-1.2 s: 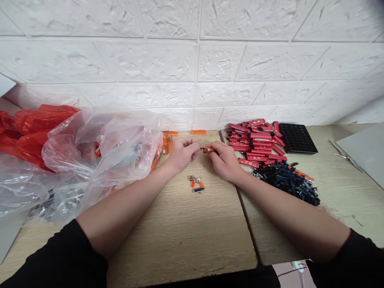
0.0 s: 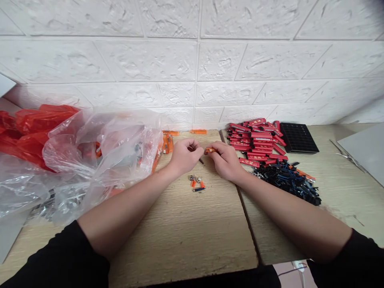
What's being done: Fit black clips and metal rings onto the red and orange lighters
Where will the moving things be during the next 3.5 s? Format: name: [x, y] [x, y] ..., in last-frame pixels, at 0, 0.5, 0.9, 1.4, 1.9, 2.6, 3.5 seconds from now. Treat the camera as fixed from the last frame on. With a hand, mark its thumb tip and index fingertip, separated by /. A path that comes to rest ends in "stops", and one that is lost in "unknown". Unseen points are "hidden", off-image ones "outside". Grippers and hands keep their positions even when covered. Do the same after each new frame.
left hand: [202, 151]/[198, 154] [203, 171]/[201, 170] [202, 176]/[198, 173] [206, 176]/[210, 178] [201, 175]/[202, 178] [212, 148]/[209, 153] [208, 145]/[207, 146]
right hand: [211, 153]/[207, 157] [213, 153]/[209, 157] [212, 153]/[209, 158] [212, 152]/[213, 159] [212, 153]/[208, 158] [210, 150]/[201, 147] [208, 150]/[205, 151]

